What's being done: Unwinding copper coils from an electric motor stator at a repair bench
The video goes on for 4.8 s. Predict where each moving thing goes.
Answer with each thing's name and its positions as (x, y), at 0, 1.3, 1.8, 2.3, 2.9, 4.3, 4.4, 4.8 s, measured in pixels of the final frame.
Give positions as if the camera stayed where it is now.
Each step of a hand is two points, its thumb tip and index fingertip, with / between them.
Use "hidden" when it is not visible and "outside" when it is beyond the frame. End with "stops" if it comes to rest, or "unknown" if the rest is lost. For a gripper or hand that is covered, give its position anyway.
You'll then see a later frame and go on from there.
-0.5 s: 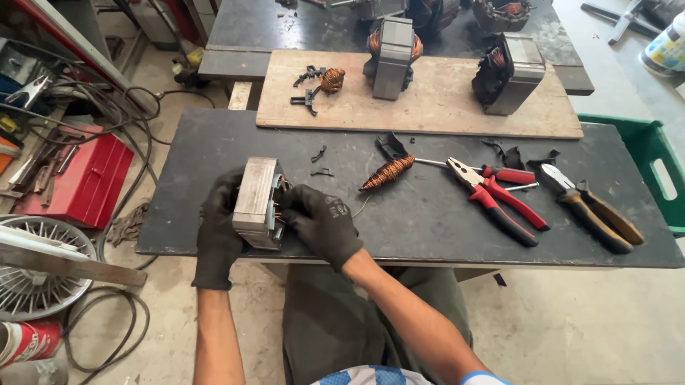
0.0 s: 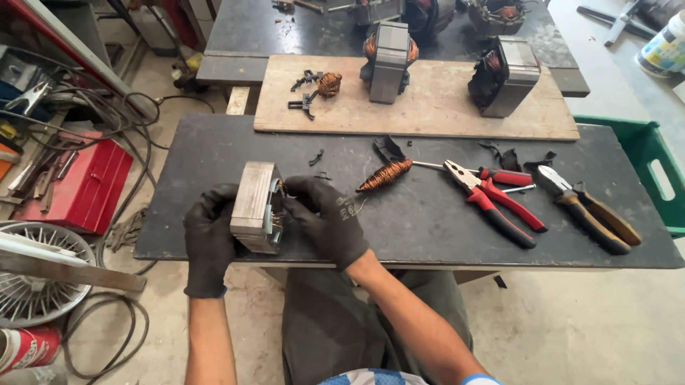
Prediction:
right hand: (282, 197)/(287, 179) (286, 221)/(285, 207) (282, 195)/(284, 189) (290, 218)/(293, 206) (285, 203)/(285, 192) (280, 193)/(284, 175) (275, 191)/(280, 178) (282, 217)/(286, 205)

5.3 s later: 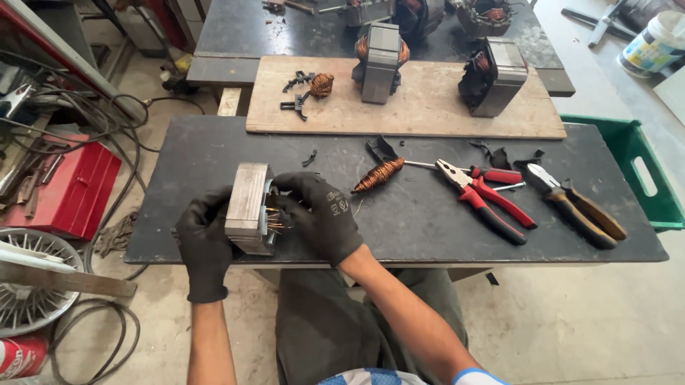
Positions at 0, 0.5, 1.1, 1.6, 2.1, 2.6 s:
left hand: (231, 196)/(229, 191) (247, 194)/(239, 180) (235, 197)/(239, 196) (248, 195)/(245, 185) (236, 196)/(234, 185) (229, 199)/(230, 187)
right hand: (275, 195)/(279, 177) (283, 220)/(284, 207) (278, 195)/(283, 189) (285, 218)/(289, 205) (278, 193)/(284, 189) (277, 193)/(278, 180)

